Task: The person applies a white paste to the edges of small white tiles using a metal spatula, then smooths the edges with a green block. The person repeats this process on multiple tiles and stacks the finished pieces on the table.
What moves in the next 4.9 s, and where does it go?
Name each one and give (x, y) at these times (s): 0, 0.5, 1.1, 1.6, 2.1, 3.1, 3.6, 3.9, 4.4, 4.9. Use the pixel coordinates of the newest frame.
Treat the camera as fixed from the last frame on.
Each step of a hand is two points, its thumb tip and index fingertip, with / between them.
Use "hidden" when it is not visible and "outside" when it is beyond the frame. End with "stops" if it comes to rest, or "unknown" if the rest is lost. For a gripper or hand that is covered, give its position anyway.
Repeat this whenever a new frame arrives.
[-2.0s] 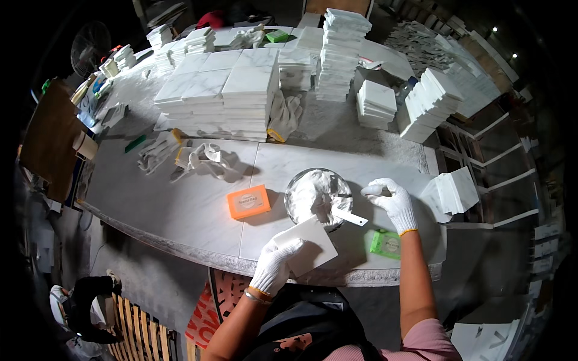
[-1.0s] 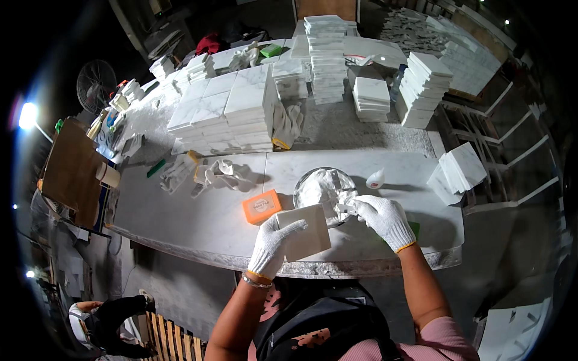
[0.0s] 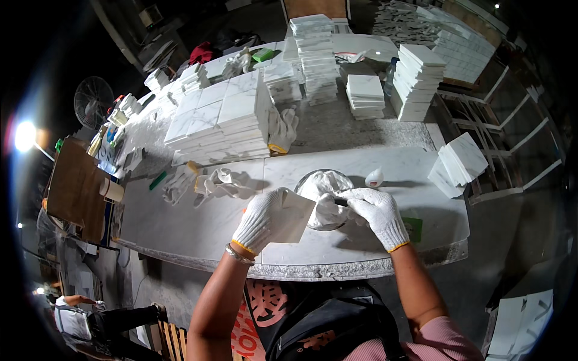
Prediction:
small white square tile: (289, 217) (293, 210) (289, 250) (295, 247) stops
flat metal spatula blade: (345, 202) (350, 198) (354, 247) (338, 251) (318, 246) (321, 249) (321, 247) (320, 248) (306, 256) (316, 245)
left hand: (296, 209)/(290, 203) (307, 208)/(296, 200) (297, 253)/(295, 242) (302, 244)/(298, 220) (297, 270)/(286, 233) stops
right hand: (354, 202)/(348, 196) (360, 206)/(357, 190) (366, 253)/(366, 244) (344, 260)/(344, 250) (331, 255)/(321, 241) (334, 257)/(323, 247) (333, 259)/(325, 246) (331, 258)/(322, 246) (320, 265)/(311, 253) (327, 255)/(318, 243)

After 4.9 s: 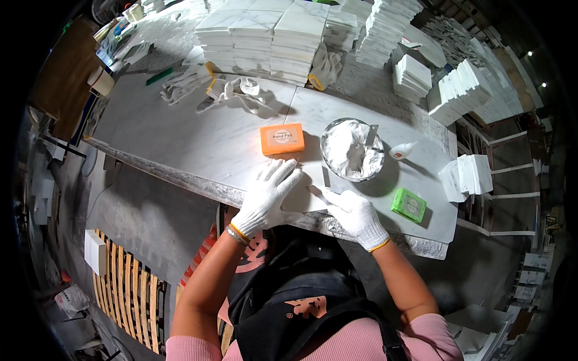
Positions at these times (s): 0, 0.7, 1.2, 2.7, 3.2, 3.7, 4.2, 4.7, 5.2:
flat metal spatula blade: (320, 194) (322, 193) (301, 209) (354, 209) (330, 211) stops
left hand: (293, 214)/(299, 170) (294, 214)/(298, 170) (294, 213)/(298, 170) (308, 219)/(302, 191) (302, 214)/(301, 173) stops
right hand: (331, 208)/(326, 193) (332, 208)/(327, 194) (316, 222)/(309, 209) (360, 227)/(362, 212) (340, 219)/(340, 205) (335, 221)/(337, 206) (335, 220)/(336, 207) (334, 219)/(333, 204) (336, 216)/(340, 201)

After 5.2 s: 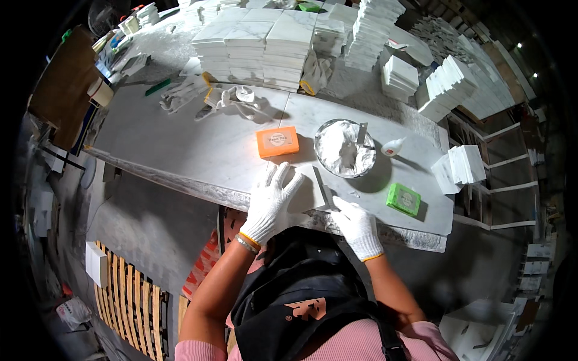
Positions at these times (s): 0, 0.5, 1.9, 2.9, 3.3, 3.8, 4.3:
small white square tile: (299, 189) (300, 186) (292, 174) stops
flat metal spatula blade: (325, 208) (344, 200) (295, 174) (306, 168) (308, 166) (302, 163) (302, 164)
left hand: (302, 216)/(301, 175) (295, 210)/(300, 176) (291, 186)/(292, 168) (295, 183)/(290, 170) stops
right hand: (334, 214)/(337, 199) (353, 214)/(351, 211) (323, 173)/(305, 161) (328, 180)/(315, 165) (329, 181)/(320, 164) (320, 182)/(314, 165) (318, 186)/(316, 169)

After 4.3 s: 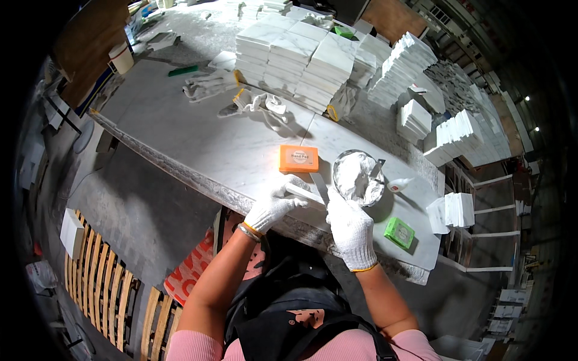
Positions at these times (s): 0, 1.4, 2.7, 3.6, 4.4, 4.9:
small white square tile: (307, 196) (307, 201) (293, 220) (275, 225) (284, 226) (283, 233)
flat metal spatula blade: (320, 186) (279, 216) (333, 224) (327, 233) (306, 233) (315, 236)
left hand: (304, 205)/(307, 191) (296, 202)/(299, 193) (282, 231)/(273, 207) (268, 229)/(270, 215) (267, 222)/(271, 214) (269, 222)/(286, 220)
right hand: (331, 209)/(332, 193) (297, 231)/(295, 206) (332, 237)/(328, 226) (332, 239)/(328, 230) (327, 245)/(321, 233) (331, 245)/(325, 229)

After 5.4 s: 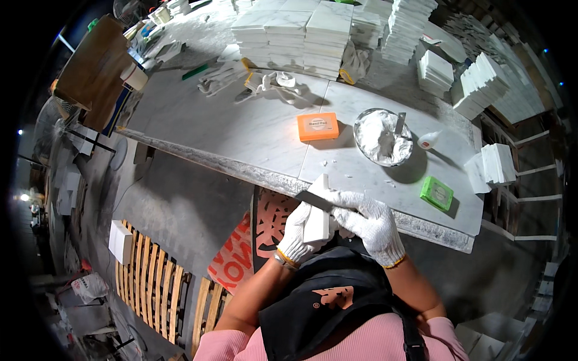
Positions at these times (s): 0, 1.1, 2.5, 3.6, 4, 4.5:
small white square tile: (317, 209) (317, 204) (344, 179) (344, 173) stops
flat metal spatula blade: (315, 201) (327, 204) (370, 183) (357, 176) (358, 179) (369, 177)
left hand: (304, 199)/(325, 194) (303, 196)/(323, 192) (340, 181)/(340, 168) (341, 182)/(343, 170) stops
right hand: (338, 212)/(331, 196) (344, 221)/(335, 202) (384, 193)/(381, 186) (377, 177)/(363, 164) (380, 181)/(363, 169) (380, 181)/(366, 170)

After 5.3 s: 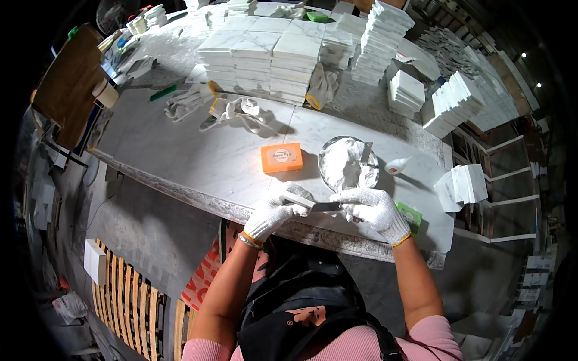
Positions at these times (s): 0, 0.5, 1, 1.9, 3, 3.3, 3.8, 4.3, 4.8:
small white square tile: (305, 204) (304, 230) (304, 230) (306, 229) (308, 228) (308, 227) (311, 221) (313, 250) (300, 245)
flat metal spatula blade: (328, 207) (329, 225) (323, 237) (324, 235) (327, 233) (306, 240) (363, 210) (323, 204) (339, 230)
left hand: (305, 214)/(306, 203) (298, 230)/(301, 221) (296, 230)/(302, 221) (299, 227)/(304, 219) (300, 227)/(306, 220) (301, 226)/(306, 218) (302, 226)/(309, 217) (304, 248)/(307, 218) (299, 257)/(297, 240)
right hand: (347, 209)/(337, 199) (349, 236)/(340, 222) (334, 254)/(331, 237) (334, 253)/(332, 235) (333, 250)/(330, 235) (316, 253)/(313, 238) (367, 232)/(369, 208) (337, 215)/(331, 214) (357, 238)/(349, 222)

